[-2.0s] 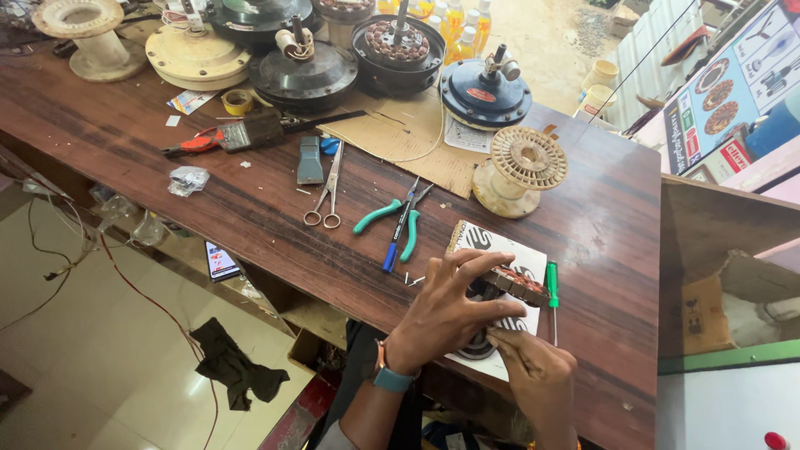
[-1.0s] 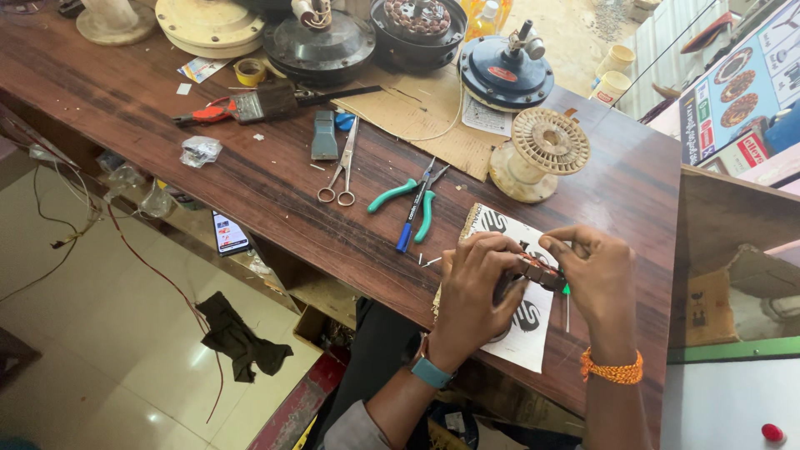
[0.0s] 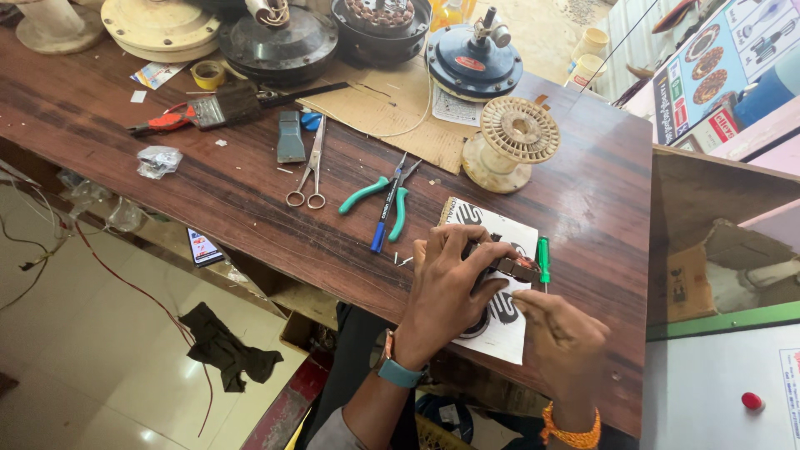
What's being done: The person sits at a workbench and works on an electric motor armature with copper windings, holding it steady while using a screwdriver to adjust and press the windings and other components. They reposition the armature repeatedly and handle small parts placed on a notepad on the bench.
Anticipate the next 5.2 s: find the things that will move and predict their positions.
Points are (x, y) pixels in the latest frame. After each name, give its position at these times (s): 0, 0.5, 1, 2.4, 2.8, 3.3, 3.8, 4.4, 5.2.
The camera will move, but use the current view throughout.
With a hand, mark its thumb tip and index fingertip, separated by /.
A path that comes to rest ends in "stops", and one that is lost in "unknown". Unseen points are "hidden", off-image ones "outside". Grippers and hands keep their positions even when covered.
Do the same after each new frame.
left hand: (506, 288)/(511, 251) (499, 303)/(500, 291) (492, 279)/(478, 280) (494, 284)/(478, 285) (497, 279)/(481, 272) (521, 288)/(509, 253) (497, 298)/(517, 284) (490, 282)/(473, 282) (513, 291)/(511, 258)
right hand: (522, 300)/(524, 288) (506, 321)/(506, 310) (511, 251)/(516, 243) (517, 288)/(521, 285) (507, 239)/(514, 234) (548, 280)/(551, 269) (497, 312)/(497, 301) (517, 261)/(522, 252) (533, 306)/(528, 296)

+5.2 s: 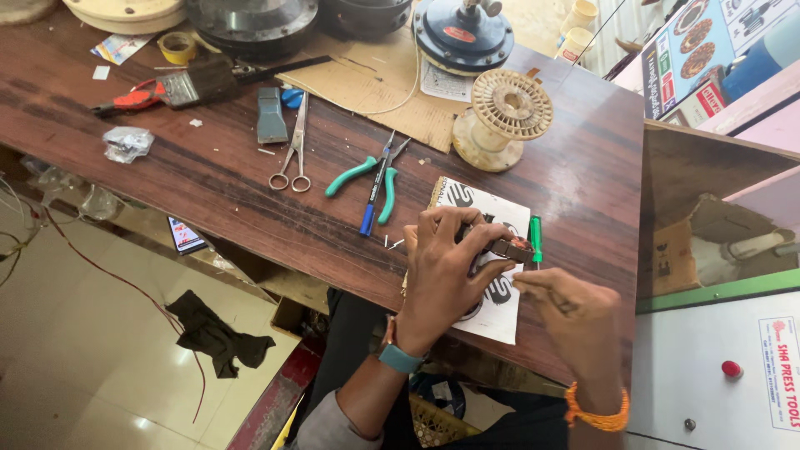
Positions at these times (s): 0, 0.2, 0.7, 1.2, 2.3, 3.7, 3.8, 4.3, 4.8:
left hand: (509, 269)/(507, 236) (494, 273)/(514, 258) (490, 260)/(473, 260) (503, 267)/(499, 230) (491, 267)/(477, 264) (497, 273)/(514, 246) (495, 279)/(513, 259) (496, 290)/(498, 280) (488, 259)/(474, 257)
right hand: (527, 284)/(523, 273) (494, 289)/(494, 279) (509, 252)/(514, 245) (508, 212)/(512, 207) (506, 279)/(510, 272) (501, 285)/(502, 272) (489, 291)/(491, 279) (488, 303)/(487, 290) (502, 223)/(508, 219)

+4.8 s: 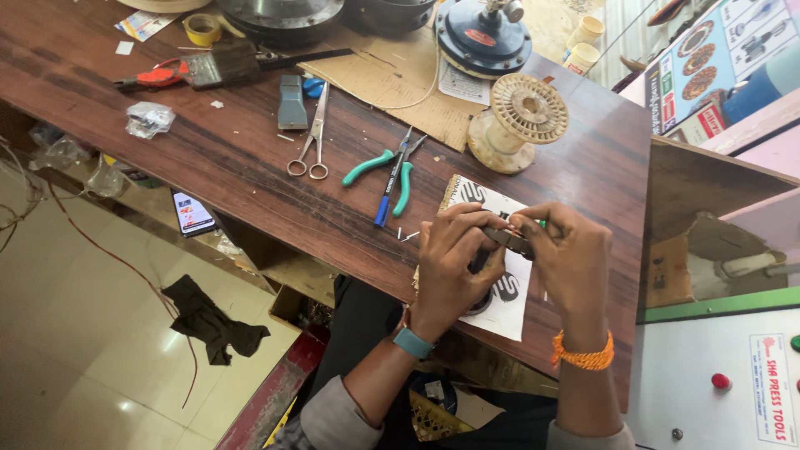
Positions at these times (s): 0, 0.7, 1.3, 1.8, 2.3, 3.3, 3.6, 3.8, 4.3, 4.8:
left hand: (505, 249)/(493, 246) (526, 262)/(520, 229) (506, 262)/(535, 255) (505, 261)/(492, 257) (516, 261)/(504, 235) (504, 268)/(526, 247) (509, 275)/(503, 265) (506, 257)/(493, 256) (522, 265)/(510, 237) (529, 266)/(523, 233)
right hand: (520, 216)/(525, 213) (548, 267)/(551, 255) (514, 276)/(514, 267) (529, 268)/(535, 258) (523, 212)/(528, 205) (499, 283)/(499, 274) (513, 286)/(513, 278) (534, 255)/(536, 250) (526, 212)/(529, 206) (553, 273)/(551, 260)

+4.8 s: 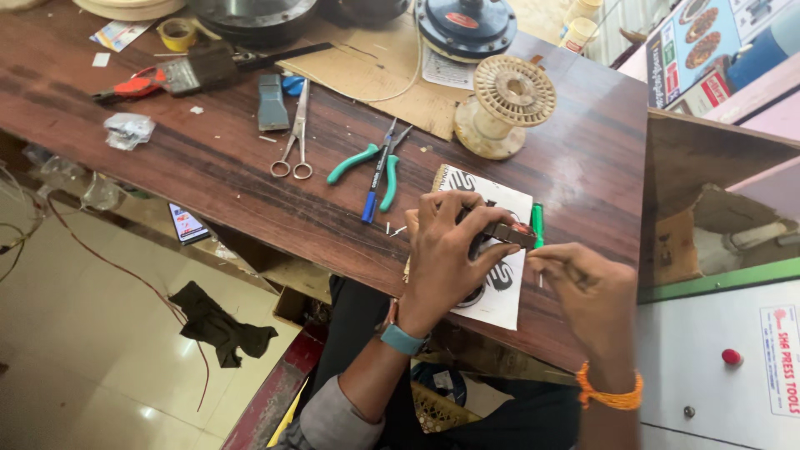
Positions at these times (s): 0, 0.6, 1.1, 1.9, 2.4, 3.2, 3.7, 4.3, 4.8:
left hand: (515, 253)/(507, 220) (495, 264)/(492, 253) (491, 242)/(476, 242) (513, 253)/(506, 220) (500, 268)/(497, 252) (512, 255)/(496, 221) (513, 253)/(511, 221) (492, 246)/(507, 217) (497, 254)/(484, 250)
right hand: (542, 259)/(539, 245) (499, 272)/(499, 264) (509, 208)/(511, 201) (531, 270)/(531, 259) (499, 281)/(500, 274) (523, 203)/(529, 198) (532, 270)/(536, 258) (487, 276)/(489, 268) (507, 281)/(504, 278)

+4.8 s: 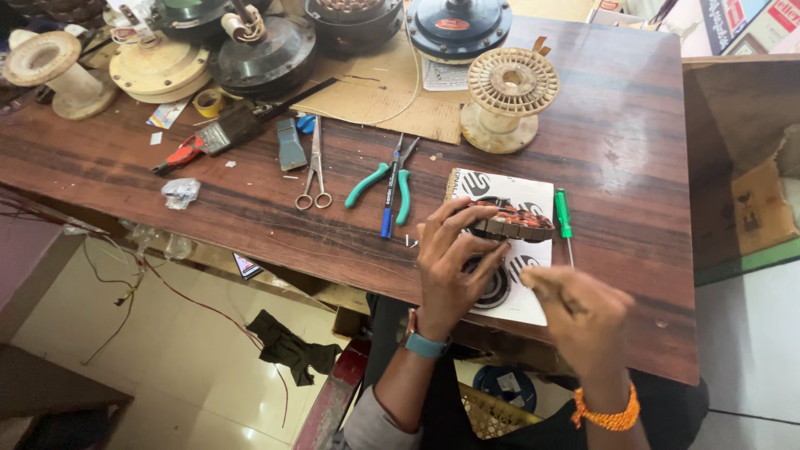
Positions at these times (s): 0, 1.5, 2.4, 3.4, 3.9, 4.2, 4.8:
motor armature with copper windings: (515, 224) (519, 221) (496, 221) (507, 221) stops
left hand: (512, 250)/(497, 248) (514, 255)/(525, 238) (504, 236)/(473, 225) (525, 245)/(505, 212) (521, 243)/(507, 211) (519, 245)/(505, 211) (514, 259)/(506, 242)
right hand: (529, 276)/(527, 272) (516, 266)/(518, 256) (515, 217)/(521, 207) (551, 228)/(552, 219) (531, 253)/(532, 239) (532, 249)/(531, 239) (517, 277)/(516, 268)

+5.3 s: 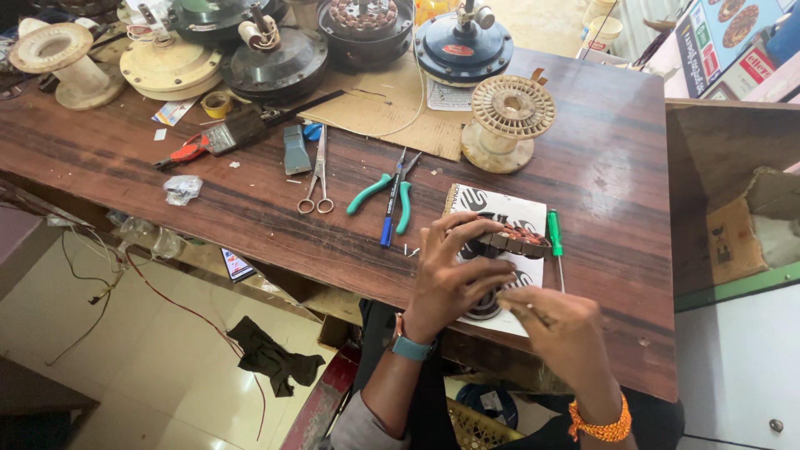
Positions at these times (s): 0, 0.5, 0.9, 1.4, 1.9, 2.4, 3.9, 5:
left hand: (513, 280)/(510, 267) (500, 256)/(488, 254) (527, 266)/(509, 227) (520, 263)/(513, 230) (510, 269)/(500, 263) (509, 257)/(493, 243) (501, 258)/(491, 258) (520, 280)/(520, 268)
right hand: (506, 298)/(505, 291) (516, 221)/(520, 216) (537, 220)/(543, 214) (523, 274)/(523, 264) (529, 273)/(529, 270) (520, 216)/(525, 212) (514, 224)/(519, 218) (521, 297)/(520, 284)

